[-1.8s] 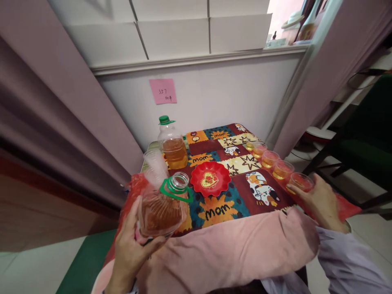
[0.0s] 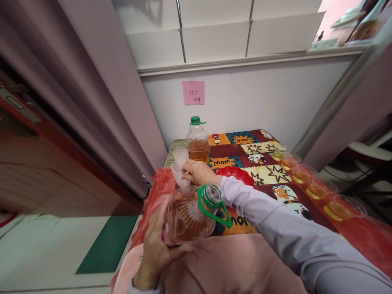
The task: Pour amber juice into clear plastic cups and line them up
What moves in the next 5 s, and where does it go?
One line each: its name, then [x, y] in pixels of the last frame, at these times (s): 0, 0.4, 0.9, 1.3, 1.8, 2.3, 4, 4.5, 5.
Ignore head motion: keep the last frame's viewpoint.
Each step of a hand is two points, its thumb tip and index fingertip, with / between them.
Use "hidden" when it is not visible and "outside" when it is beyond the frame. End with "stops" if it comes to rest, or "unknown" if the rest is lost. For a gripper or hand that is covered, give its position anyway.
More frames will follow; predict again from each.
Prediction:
open juice bottle with pink label: [191, 214] [190, 215] [184, 210] [188, 208] [191, 207] [197, 201] [195, 207] stops
small clear plastic cup: [180, 171] [192, 153] [236, 179] [237, 180] [235, 178] stops
left hand: [189, 247]/[164, 201] [187, 246]/[164, 200] [185, 231]/[161, 195] [189, 230]/[165, 194] [194, 231]/[170, 192] [197, 223]/[172, 189] unknown
right hand: [182, 176]/[182, 174] [194, 158]/[195, 160] [240, 182]/[239, 185] [239, 186]/[239, 171] [234, 183]/[241, 167] [213, 237]/[206, 185] [219, 207]/[215, 180] [219, 200]/[215, 182] [221, 198]/[215, 182]

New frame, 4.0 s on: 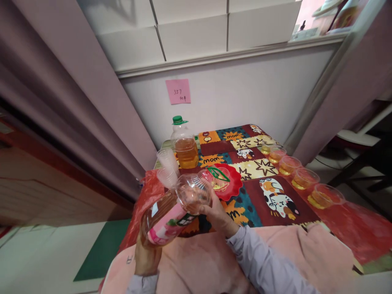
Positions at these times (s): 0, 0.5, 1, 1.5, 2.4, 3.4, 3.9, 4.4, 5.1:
right hand: [198, 208]/[199, 180] [200, 201]/[200, 182] [202, 198]/[200, 182] [203, 195]/[202, 180] [204, 193]/[201, 180] [205, 191]/[200, 181] stops

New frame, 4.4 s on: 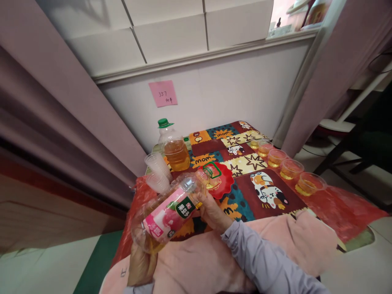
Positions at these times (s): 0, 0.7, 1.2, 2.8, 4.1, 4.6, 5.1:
open juice bottle with pink label: [172, 212] [172, 212] [172, 212] [174, 211] [165, 214] [162, 215] hidden
right hand: [196, 192]/[191, 183] [197, 191]/[189, 183] [197, 191]/[191, 183] [193, 198]/[194, 182] [199, 189]/[204, 170] [208, 180]/[216, 169] [210, 174]/[217, 164]

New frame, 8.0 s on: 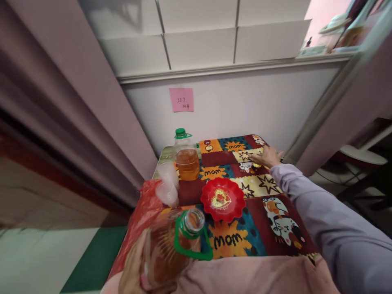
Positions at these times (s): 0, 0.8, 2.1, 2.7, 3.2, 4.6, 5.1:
open juice bottle with pink label: [171, 247] [168, 251] [166, 248] [170, 239] [170, 239] [178, 236] [180, 236]
small clear plastic cup: [166, 194] [166, 194] [218, 190] [224, 192] [223, 191] [224, 198] [224, 198]
left hand: [172, 268]/[148, 235] [170, 283]/[138, 243] [167, 274]/[135, 235] [172, 265]/[143, 228] [171, 264]/[143, 227] [150, 254]/[147, 240] [157, 252]/[152, 233]
right hand: [248, 154]/[259, 151] [165, 200]/[163, 195] [220, 191]/[216, 194] [225, 195]/[228, 181] [220, 196]/[226, 179] [206, 248]/[197, 200] [209, 241]/[200, 199]

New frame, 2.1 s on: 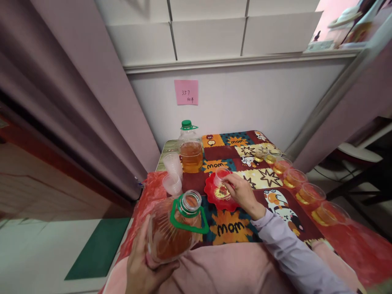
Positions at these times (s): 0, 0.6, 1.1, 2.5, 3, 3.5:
open juice bottle with pink label: [174, 231] [178, 223] [178, 223] [186, 220] stops
small clear plastic cup: [222, 180] [228, 183] [226, 182] [229, 186] stops
left hand: [176, 254]/[145, 218] [180, 246]/[153, 212] [180, 245]/[153, 211] [160, 236]/[155, 225] [166, 234]/[159, 218] [164, 234]/[155, 217]
right hand: [224, 181]/[221, 184] [229, 185]/[232, 172] [223, 187]/[229, 171] [214, 228]/[203, 189] [217, 223]/[206, 188] [216, 219]/[207, 190]

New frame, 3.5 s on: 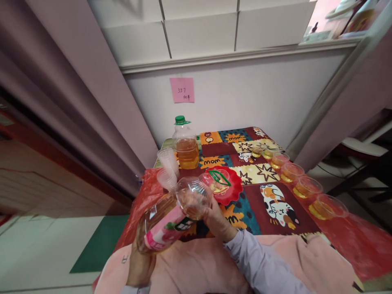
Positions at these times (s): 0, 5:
right hand: [203, 210]/[199, 184] [209, 194]/[203, 179]

